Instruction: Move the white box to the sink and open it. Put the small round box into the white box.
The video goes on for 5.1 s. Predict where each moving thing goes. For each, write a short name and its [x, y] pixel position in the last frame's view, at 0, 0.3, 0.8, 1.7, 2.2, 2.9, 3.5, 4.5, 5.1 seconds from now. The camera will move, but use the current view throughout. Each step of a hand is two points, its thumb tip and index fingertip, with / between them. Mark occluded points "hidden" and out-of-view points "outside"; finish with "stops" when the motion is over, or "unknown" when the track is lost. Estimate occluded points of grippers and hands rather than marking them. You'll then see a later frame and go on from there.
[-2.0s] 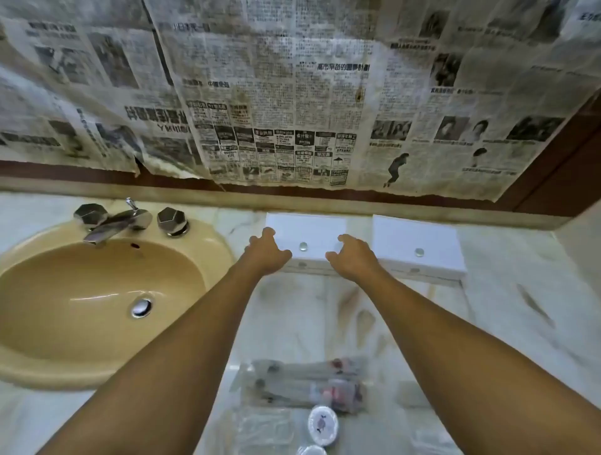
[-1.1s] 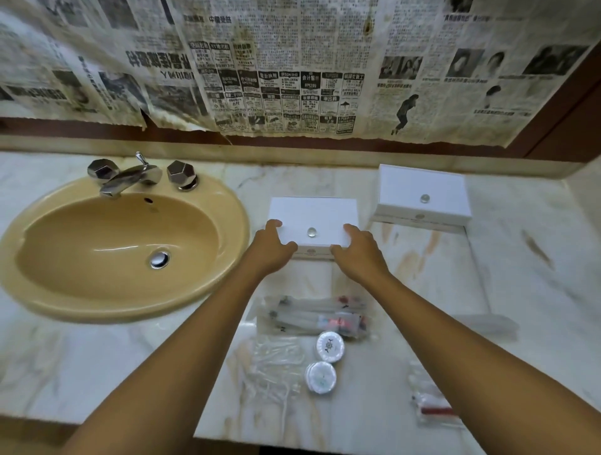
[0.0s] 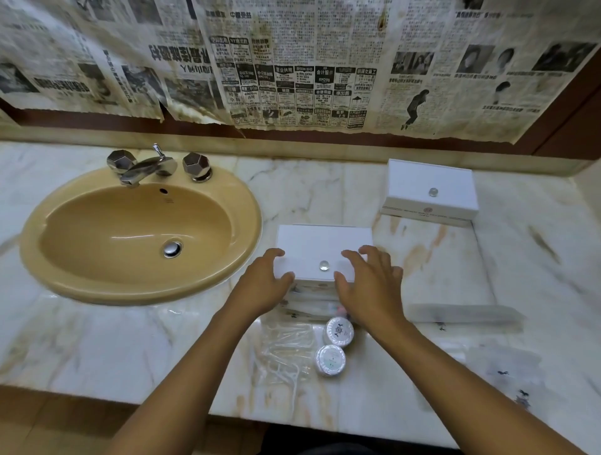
white box with hinged lid: [324, 256] [325, 254] [318, 250] [324, 235] stops
small round white box: [331, 359] [331, 359] [331, 359] [331, 359] [331, 359] [323, 360] [321, 358] hidden [282, 274]
left hand: [292, 269]/[285, 246] [277, 256]/[285, 240] [273, 257]/[287, 241] [277, 217]/[279, 196] [275, 249]/[280, 229] [274, 259]/[280, 229] [274, 261]/[279, 232] [274, 262]/[276, 237] [274, 260]/[276, 236]
right hand: [338, 268]/[344, 248] [321, 267]/[324, 255] [327, 245]/[327, 243] [322, 262]/[318, 249] [314, 306]/[308, 293] [326, 361]/[315, 338] [319, 359]/[315, 344] [279, 269]/[290, 272] [283, 269]/[286, 271]

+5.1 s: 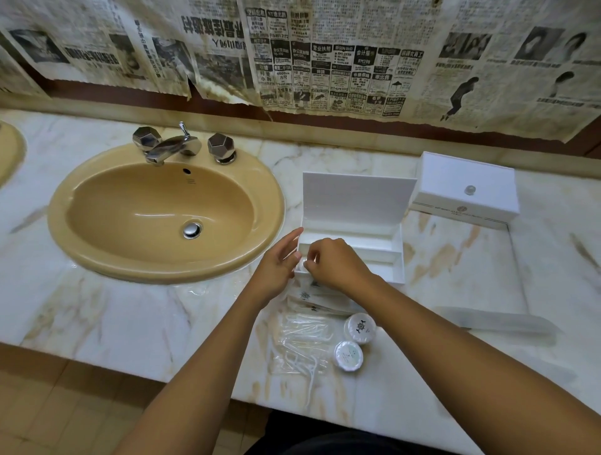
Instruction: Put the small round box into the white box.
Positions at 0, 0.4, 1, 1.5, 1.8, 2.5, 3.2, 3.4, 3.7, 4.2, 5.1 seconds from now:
small round white box: [348, 356] [348, 356] [335, 327] [322, 301] [317, 259] [306, 263] [311, 267] [311, 267] [311, 267] [311, 267] hidden
small round white box: hidden hidden hidden [349, 357] [349, 357] [349, 357] [349, 357] [349, 357] [345, 358] [331, 274] [308, 262]
right hand: [306, 260]/[310, 263] [324, 340]/[316, 317] [347, 361]/[325, 338] [313, 311]/[310, 285] [313, 255]/[328, 252] [300, 259]/[310, 260] [329, 359]/[322, 326] [342, 374]/[328, 340] [342, 366]/[333, 347] [316, 282]/[323, 258] [301, 262]/[315, 261]

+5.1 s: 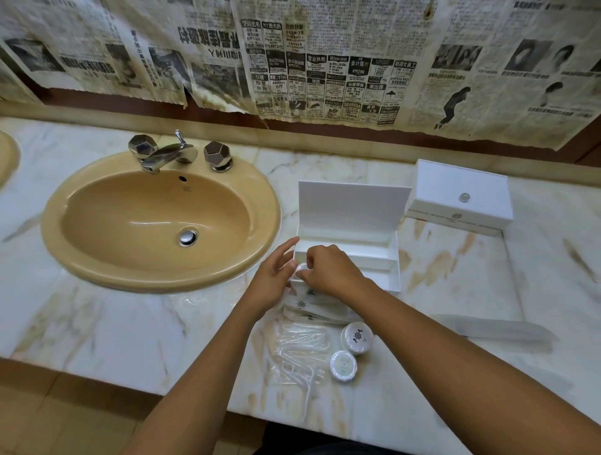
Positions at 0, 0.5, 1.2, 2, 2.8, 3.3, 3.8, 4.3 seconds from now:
small round white box: [344, 365] [344, 365] [344, 368] [318, 270] [303, 270] stops
small round white box: hidden hidden hidden [343, 367] [343, 367] [343, 367] [341, 369] [326, 348]
right hand: [297, 270]/[311, 268] [310, 289]/[313, 269] [340, 385]/[328, 354] [308, 273]/[316, 258] [300, 265]/[310, 265] [318, 334]/[313, 310] [340, 381]/[328, 358] [319, 359]/[315, 339]

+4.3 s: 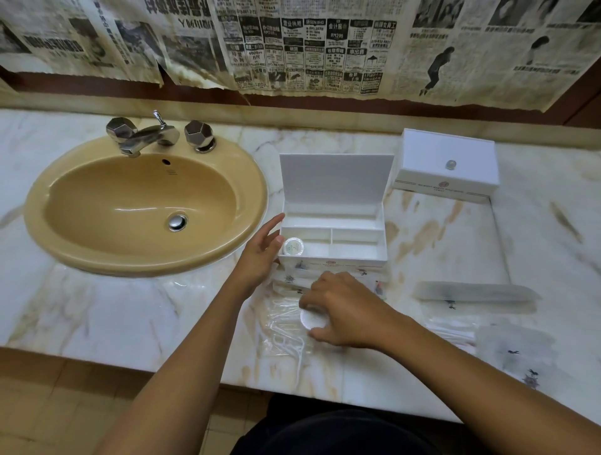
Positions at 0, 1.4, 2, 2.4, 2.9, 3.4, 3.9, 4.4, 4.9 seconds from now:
small round white box: [314, 317] [292, 245] [292, 245] [292, 245] [292, 245] hidden hidden hidden hidden
small round white box: hidden [329, 334] [329, 334] [326, 338] [304, 243] [291, 243] stops
right hand: [306, 328]/[303, 310] [286, 257]/[292, 245] [326, 339]/[311, 316] [331, 341]/[322, 331] [290, 247]/[301, 230] [281, 237]/[296, 224] [288, 241]/[297, 225] [317, 328]/[308, 312] [346, 349]/[337, 339]

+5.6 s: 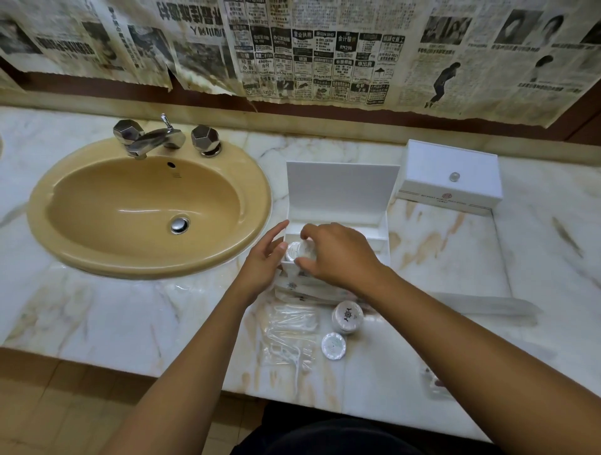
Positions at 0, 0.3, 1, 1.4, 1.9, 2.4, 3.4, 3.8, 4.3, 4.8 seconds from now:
small round white box: [307, 249] [297, 247] [295, 249] [296, 250] [296, 250] [296, 250] hidden hidden hidden hidden
small round white box: [333, 345] [333, 345] [333, 345] [333, 345] [320, 336] [308, 326] [295, 249] stops
right hand: [294, 254]/[302, 236] [287, 243]/[299, 226] [291, 243]/[302, 230] [305, 318]/[305, 301] [351, 360]/[337, 345] [305, 332]/[301, 312] [289, 247]/[298, 230] [306, 250]/[313, 234] [329, 311]/[329, 284] [333, 313]/[326, 286]

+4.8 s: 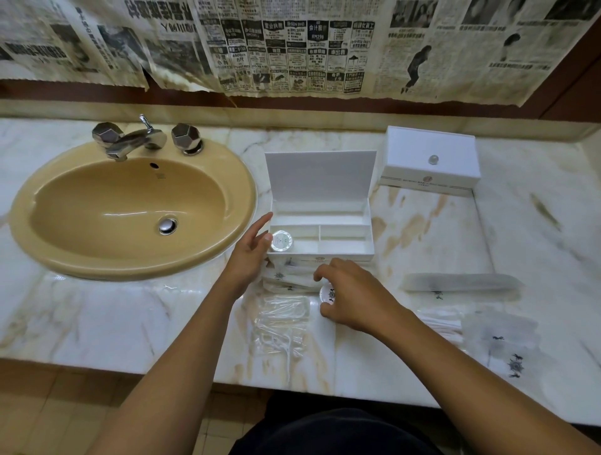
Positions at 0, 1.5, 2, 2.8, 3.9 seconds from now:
small round box with black logo: [329, 295] hidden [305, 248] [305, 248] hidden
right hand: [319, 299]/[312, 273] [306, 242]/[299, 241] [316, 248]/[304, 244] [332, 310]/[320, 290] [290, 241]/[306, 234]

